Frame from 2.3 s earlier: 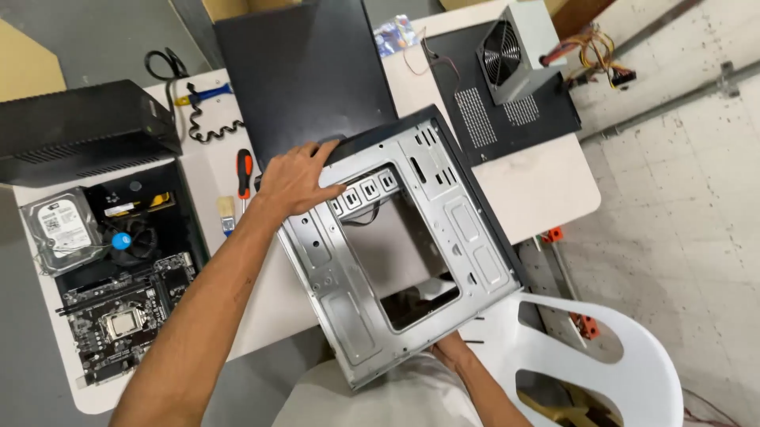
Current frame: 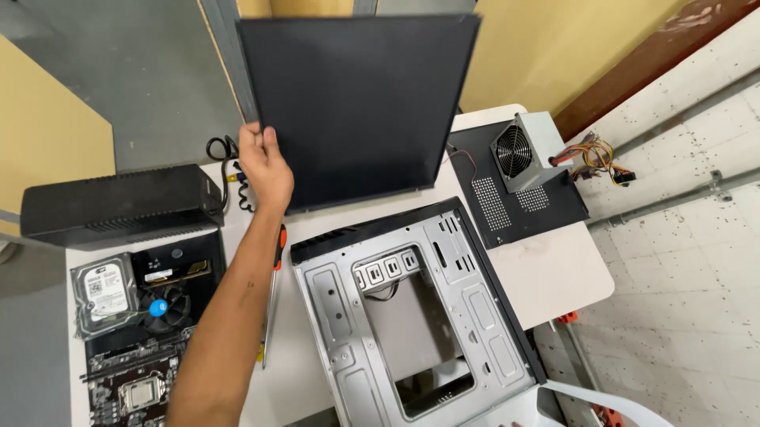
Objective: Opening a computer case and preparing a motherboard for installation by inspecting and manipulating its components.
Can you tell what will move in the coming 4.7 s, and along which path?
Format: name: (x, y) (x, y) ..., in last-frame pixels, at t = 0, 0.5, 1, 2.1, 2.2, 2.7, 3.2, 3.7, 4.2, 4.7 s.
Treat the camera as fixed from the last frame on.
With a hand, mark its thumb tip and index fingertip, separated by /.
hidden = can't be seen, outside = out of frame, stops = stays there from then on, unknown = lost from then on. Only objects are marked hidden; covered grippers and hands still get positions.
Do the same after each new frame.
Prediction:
computer case: (416, 323) (416, 323) (416, 323) (416, 323) (416, 323) (416, 323) (413, 314) (412, 303) (410, 290) (407, 275)
plain black side panel: (356, 109) (576, 157) (511, 323) (414, 329) (411, 328) (418, 323) (418, 319) (416, 310) (412, 297) (410, 282)
left hand: (265, 134)/(271, 137) (397, 162)/(400, 166) (479, 218)/(501, 202) (346, 240)/(359, 226) (345, 241)/(358, 227) (338, 265)/(334, 231) outside/(321, 372) outside/(330, 394) outside/(329, 393) (315, 397)/(293, 357)

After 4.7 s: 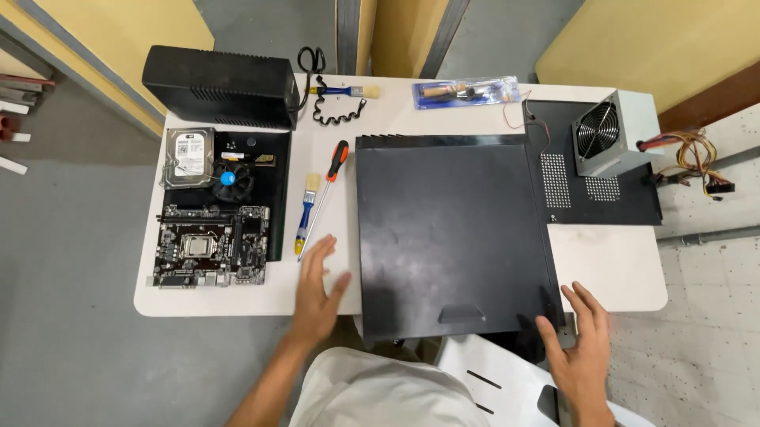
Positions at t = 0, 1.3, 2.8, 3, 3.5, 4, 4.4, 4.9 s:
orange and black screwdriver: (325, 192) (324, 141) (339, 271) (393, 319) outside (448, 421) (420, 422) (419, 421)
left hand: (347, 273)/(334, 240) (320, 155)/(316, 146) (327, 232)/(330, 235) (362, 279)/(365, 286) (430, 384)/(438, 401) (387, 341)/(407, 314) stops
right hand: (540, 319)/(559, 287) (342, 72)/(342, 61) (395, 389)/(435, 410) (385, 417)/(443, 424) outside/(429, 422) (440, 425)/(446, 399) (409, 406)/(410, 385) (405, 405)/(406, 383)

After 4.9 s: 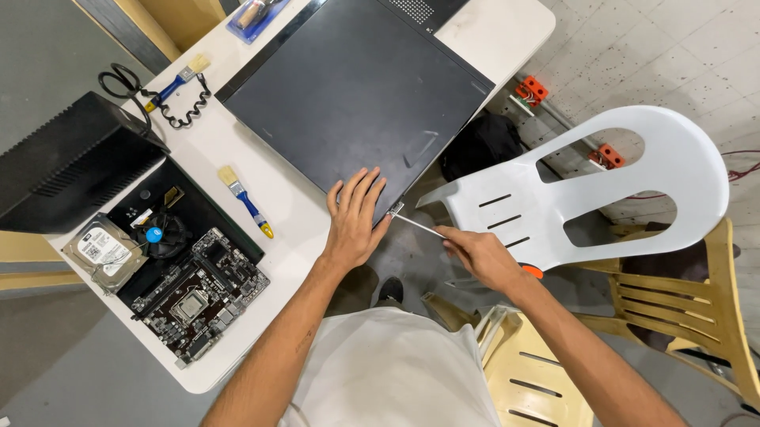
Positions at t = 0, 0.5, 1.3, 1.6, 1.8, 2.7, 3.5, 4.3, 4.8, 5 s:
orange and black screwdriver: (465, 243) (449, 248) (461, 269) (458, 262) (459, 263) (453, 271) (447, 269) (464, 260) (439, 207) (520, 143)
left hand: (391, 212)/(386, 181) (393, 214)/(385, 184) (387, 214)/(384, 185) (386, 215)/(384, 184) (386, 215)/(383, 184) (384, 215)/(383, 183) (385, 216)/(383, 183) (376, 217)/(381, 187) (377, 208)/(378, 184) (378, 209)/(378, 185)
right hand: (447, 244)/(434, 231) (438, 249)/(432, 238) (412, 244)/(419, 234) (410, 235)/(419, 231) (413, 233)/(417, 239) (401, 221)/(402, 235) (395, 225)/(399, 227) (391, 221)/(403, 236) (401, 204)/(426, 223) (491, 130)/(489, 148)

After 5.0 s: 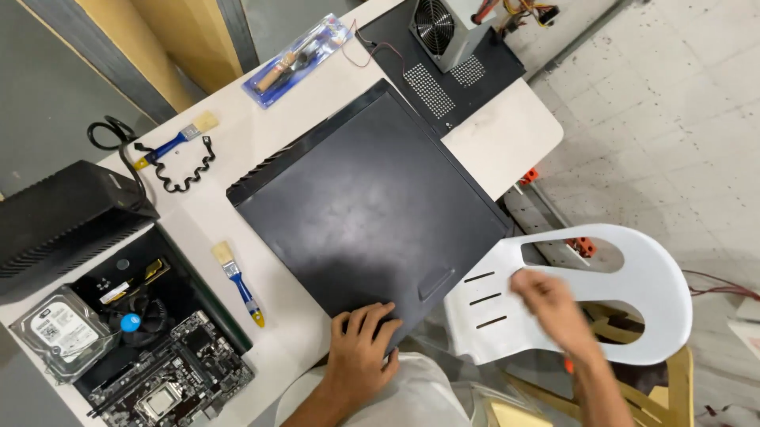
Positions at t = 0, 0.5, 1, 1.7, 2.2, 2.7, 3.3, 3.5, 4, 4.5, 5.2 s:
computer case: (370, 211) (370, 211) (370, 211) (378, 208) (377, 233) (373, 206) (360, 272) (367, 248) (363, 230) stops
plain black side panel: (374, 218) (374, 218) (374, 218) (383, 217) (377, 243) hidden hidden hidden hidden hidden hidden
orange and black screwdriver: (556, 338) (531, 154) (502, 143) (494, 142) stops
bundle of case wires: hidden hidden hidden hidden hidden hidden (365, 237) (365, 237) (365, 237) (355, 211) (344, 223)
left hand: (395, 349)/(398, 324) (405, 333)/(405, 307) (419, 305)/(407, 297) (337, 275)/(288, 290) (307, 311)/(296, 298) (319, 290)/(320, 278) (271, 350)/(272, 314) (285, 320)/(265, 312) (291, 302)/(273, 292) (328, 195)/(337, 203) (343, 214)/(343, 216)
right hand: (514, 281)/(508, 295) (483, 154)/(468, 150) (450, 159)/(443, 161) (468, 188)/(468, 190) (491, 202)/(475, 215) (461, 260)/(429, 220) (375, 394)/(357, 344) (352, 378)/(345, 346) (324, 357)/(312, 324) (374, 227)/(342, 198) (373, 259)/(339, 203)

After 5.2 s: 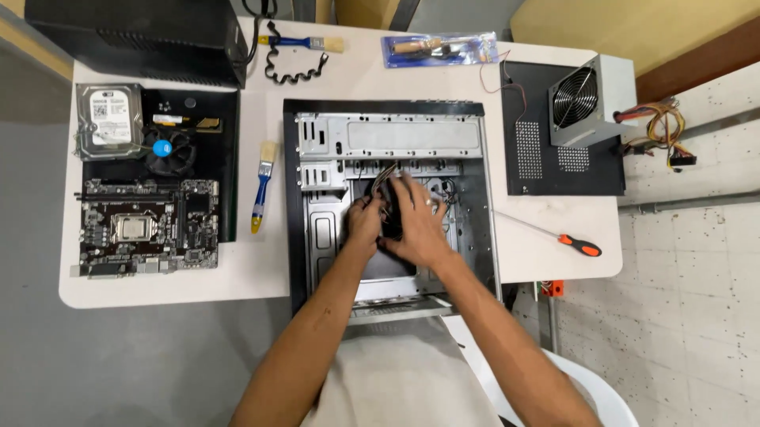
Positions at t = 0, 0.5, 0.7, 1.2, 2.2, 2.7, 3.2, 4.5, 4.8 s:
bundle of case wires: (386, 196) (378, 203) (379, 213) (390, 221) (388, 217) (384, 219) stops
left hand: (384, 195)/(382, 197) (381, 201)/(383, 200) (374, 190)/(378, 196) (366, 194)/(365, 195) (367, 205)/(372, 214) (370, 203)/(368, 212) (353, 209)/(355, 217) stops
right hand: (384, 246)/(393, 179) (389, 229)/(398, 198) (395, 240)/(402, 220) (402, 254)/(430, 222) (443, 221)/(447, 226) (420, 219)/(431, 199) (413, 210)/(423, 189) (422, 210)/(432, 191) (412, 220)/(429, 194)

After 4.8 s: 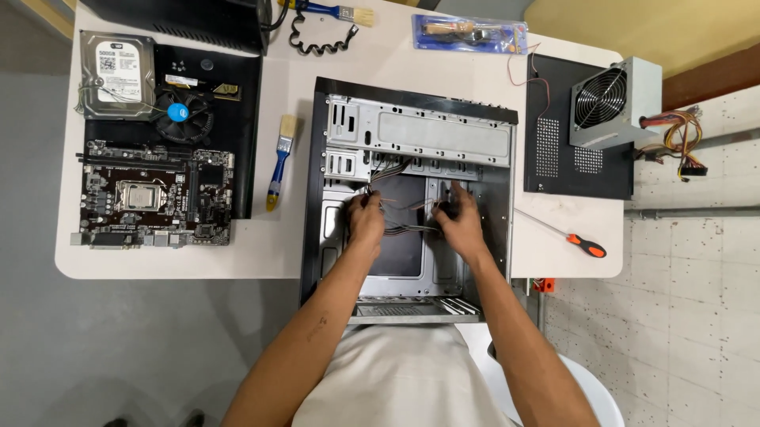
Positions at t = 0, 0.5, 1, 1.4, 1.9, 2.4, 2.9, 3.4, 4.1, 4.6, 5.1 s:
bundle of case wires: (407, 206) (408, 197) (407, 196) (404, 187) (409, 185) (407, 185) (402, 182) (398, 177) (399, 185) (395, 177) (395, 177)
left hand: (376, 193)/(373, 197) (372, 189)/(372, 186) (371, 187)/(378, 183) (404, 194)/(394, 204) (398, 172)/(384, 177) (415, 193)/(400, 193) (404, 187)/(387, 178) (400, 177)/(395, 174) (425, 194)/(412, 185) (270, 271)/(266, 250) (119, 216)/(118, 204)
right hand: (434, 210)/(453, 184) (430, 212)/(445, 177) (446, 207)/(439, 202) (435, 189)/(428, 179) (426, 206)/(439, 183) (438, 202)/(450, 173) (416, 188)/(430, 171) (421, 193)/(428, 178) (413, 206)/(412, 193) (522, 219)/(536, 193) (512, 223)/(522, 205)

